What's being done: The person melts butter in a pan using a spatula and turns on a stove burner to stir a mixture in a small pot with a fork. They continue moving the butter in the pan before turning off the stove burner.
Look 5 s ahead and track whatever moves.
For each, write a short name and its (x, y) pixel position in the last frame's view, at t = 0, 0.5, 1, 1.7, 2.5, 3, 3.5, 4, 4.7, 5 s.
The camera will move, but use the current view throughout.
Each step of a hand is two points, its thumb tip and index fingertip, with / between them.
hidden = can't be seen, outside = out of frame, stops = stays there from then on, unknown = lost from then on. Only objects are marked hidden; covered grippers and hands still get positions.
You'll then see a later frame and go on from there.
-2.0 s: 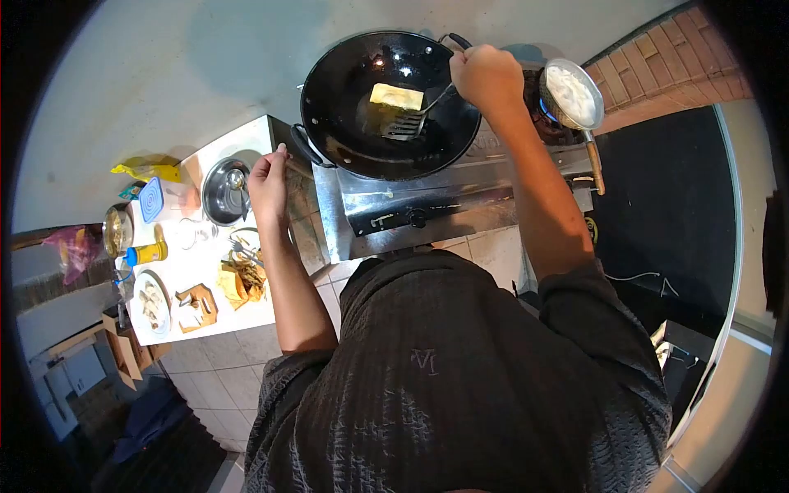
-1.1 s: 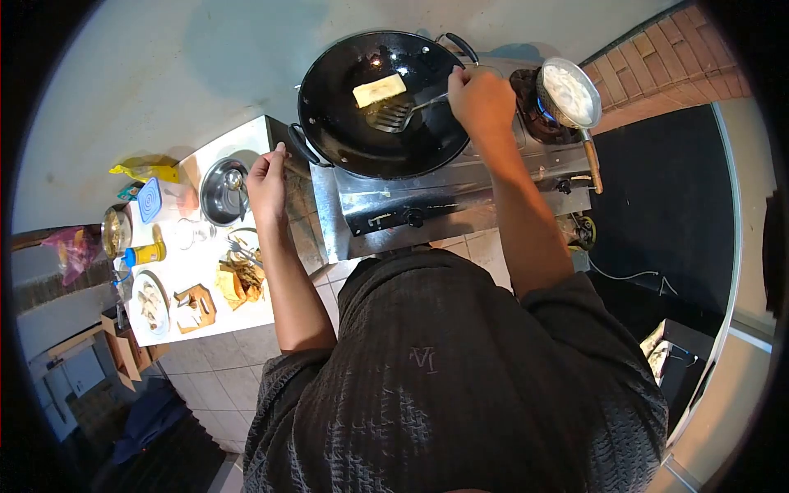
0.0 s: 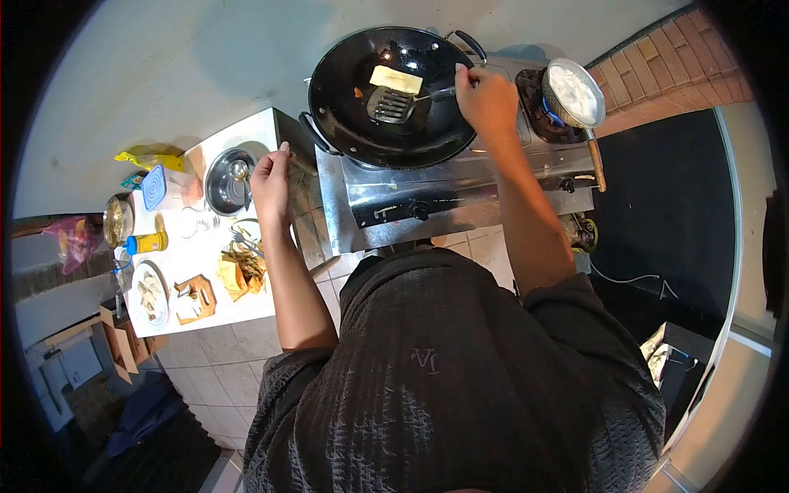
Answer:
slotted metal spatula: (412, 101) (408, 95) (398, 86) (388, 86) (437, 67) (420, 87) (392, 86) (381, 94) (373, 102) (367, 105)
yellow slab of butter: (396, 80) (404, 80) (406, 91) (406, 91) (406, 91) (406, 108) (400, 101) stops
left hand: (283, 146)/(290, 155) (283, 147)/(289, 159) (278, 150)/(285, 161) (270, 160)/(278, 166) (281, 151)/(287, 163) (282, 146)/(291, 154) (277, 155)/(285, 168) (257, 174)/(265, 184) (231, 200)/(239, 208) (229, 204)/(237, 212)
right hand: (461, 65)/(467, 80) (441, 77)/(456, 95) (429, 71)/(445, 88) (425, 68)/(442, 86) (468, 77)/(477, 80) (463, 91)/(477, 101) (432, 76)/(446, 91) stops

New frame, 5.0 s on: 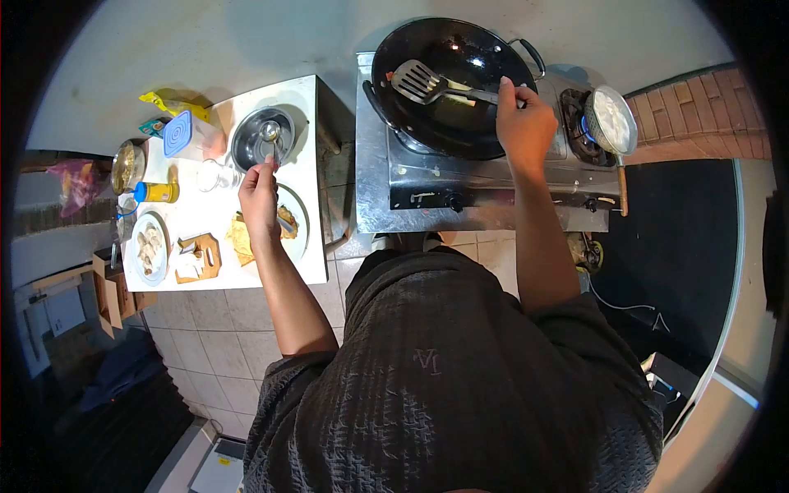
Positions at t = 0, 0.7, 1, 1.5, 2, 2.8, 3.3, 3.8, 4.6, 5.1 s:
slotted metal spatula: (439, 88) (436, 78) (392, 60) (314, 60) (482, 57) (496, 86) (485, 85) (469, 96) (476, 104) (499, 80)
yellow slab of butter: (456, 95) (456, 95) (456, 95) (456, 95) (456, 95) (451, 93) (437, 105) (452, 113) (448, 99) (456, 88)
left hand: (269, 158)/(276, 168) (264, 165)/(272, 175) (255, 171)/(264, 180) (222, 204)/(231, 218) (300, 150)/(305, 162) (360, 103)/(361, 117) (365, 106)/(368, 120) (354, 137)/(357, 149) (353, 110)/(358, 126) (368, 97)/(369, 111)
right hand: (508, 80)/(510, 94) (502, 76)/(505, 95) (483, 50)/(483, 68) (374, 35)/(392, 39) (550, 102)/(539, 108) (543, 92)/(546, 89) (544, 100)/(547, 96) (527, 107)/(525, 103) (557, 112)/(550, 113) (542, 110)/(541, 103)

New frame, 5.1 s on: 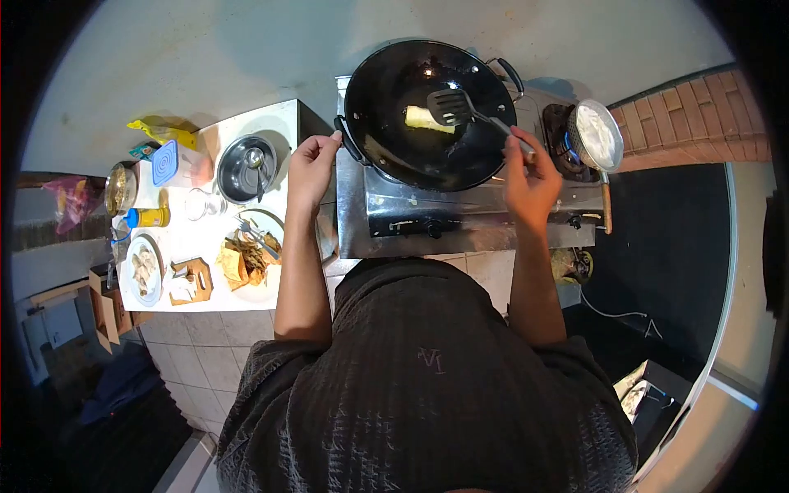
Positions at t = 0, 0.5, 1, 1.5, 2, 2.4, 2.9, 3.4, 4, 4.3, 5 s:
slotted metal spatula: (470, 111) (470, 95) (458, 122) (463, 110) (468, 115) (483, 95) (464, 121) (478, 100) (487, 102) (485, 106) (480, 105)
yellow slab of butter: (428, 118) (428, 125) (433, 126) (433, 134) (430, 134) (434, 130) (415, 136) (431, 131) stops
left hand: (339, 135)/(341, 148) (327, 148)/(331, 160) (322, 172)/(327, 182) (330, 193)/(334, 203) (325, 190)/(331, 200) (335, 173)/(339, 184) (340, 153)/(342, 164) (337, 145)/(340, 155) (342, 138)/(341, 151) stops
right hand: (514, 140)/(514, 133) (548, 127)/(537, 124) (531, 119)/(523, 116) (524, 133)/(520, 121) (514, 134)/(512, 124) (528, 99)/(523, 91) (524, 100)/(517, 100) (533, 100)/(528, 95) (527, 115)/(527, 107) (529, 109)/(529, 104) (531, 107)/(528, 102)

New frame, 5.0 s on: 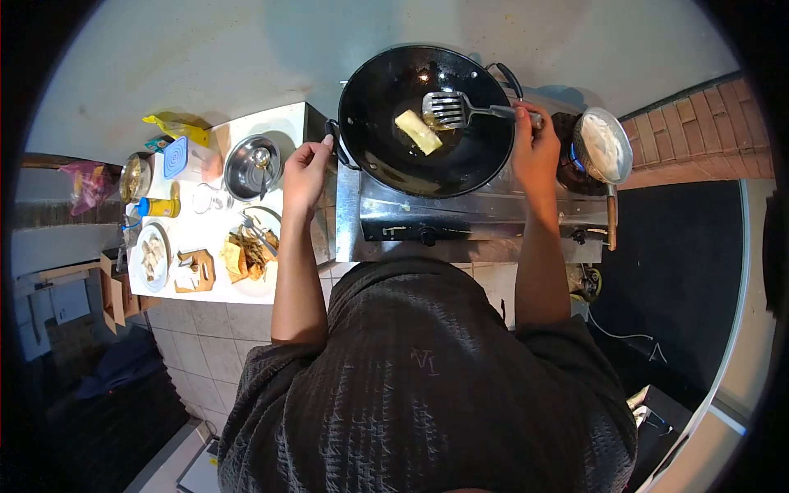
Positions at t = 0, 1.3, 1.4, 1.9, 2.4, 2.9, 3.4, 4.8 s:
slotted metal spatula: (469, 110) (478, 109) (468, 112) (468, 118) (477, 112) (484, 113) stops
right hand: (521, 111)/(520, 107) (516, 119)/(516, 117) (521, 119)/(519, 115) (522, 120)/(520, 118) (519, 123)/(518, 119) (519, 127)/(521, 122) (520, 118)/(524, 120) (517, 119)/(520, 116)

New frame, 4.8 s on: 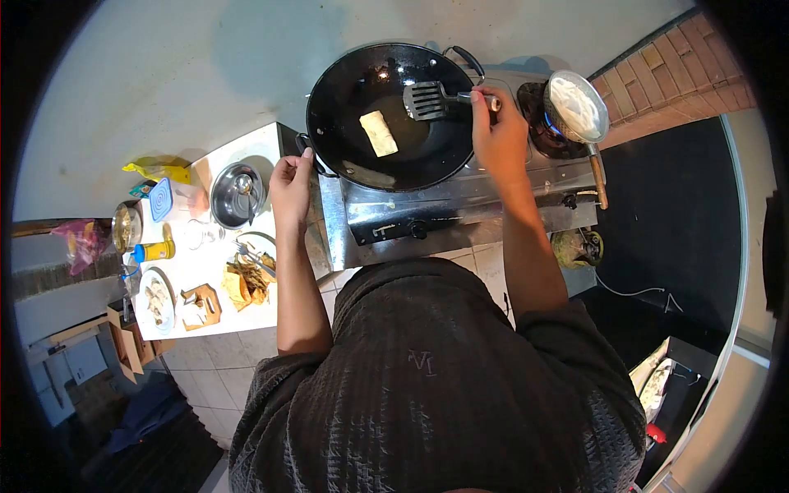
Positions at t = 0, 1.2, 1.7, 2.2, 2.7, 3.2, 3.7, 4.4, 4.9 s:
slotted metal spatula: (446, 99) (432, 94) (427, 99) (439, 110) (441, 106) (437, 120) (427, 126) (419, 125) (414, 123)
left hand: (308, 153)/(308, 168) (306, 151)/(307, 166) (304, 152)/(308, 167) (304, 151)/(307, 165) (306, 150)/(309, 166) (303, 151)/(308, 167) (300, 149)/(306, 166) (299, 157)/(301, 183) (325, 151)/(329, 184)
right hand: (478, 96)/(481, 93) (464, 109)/(468, 103) (467, 109)/(468, 105) (479, 111)/(479, 108) (468, 119)/(470, 113) (482, 119)/(483, 120) (479, 134)/(487, 134) (485, 155)/(496, 158) (565, 203)/(555, 210)

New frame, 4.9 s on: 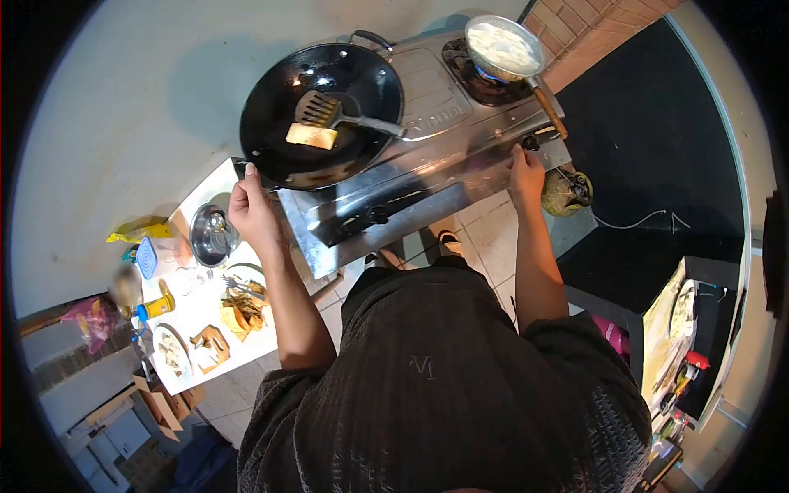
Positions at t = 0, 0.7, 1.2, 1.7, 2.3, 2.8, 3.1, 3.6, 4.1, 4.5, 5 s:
left hand: (248, 168)/(260, 196) (388, 164)/(404, 191) (391, 156)/(405, 183) (386, 159)/(398, 186) unknown
right hand: (518, 144)/(512, 155) (530, 141)/(522, 150) (529, 142)/(523, 147) (529, 143)/(522, 146) (528, 143)/(521, 145) (527, 142)/(519, 144) (528, 142)/(527, 151) (530, 140)/(531, 143) stops

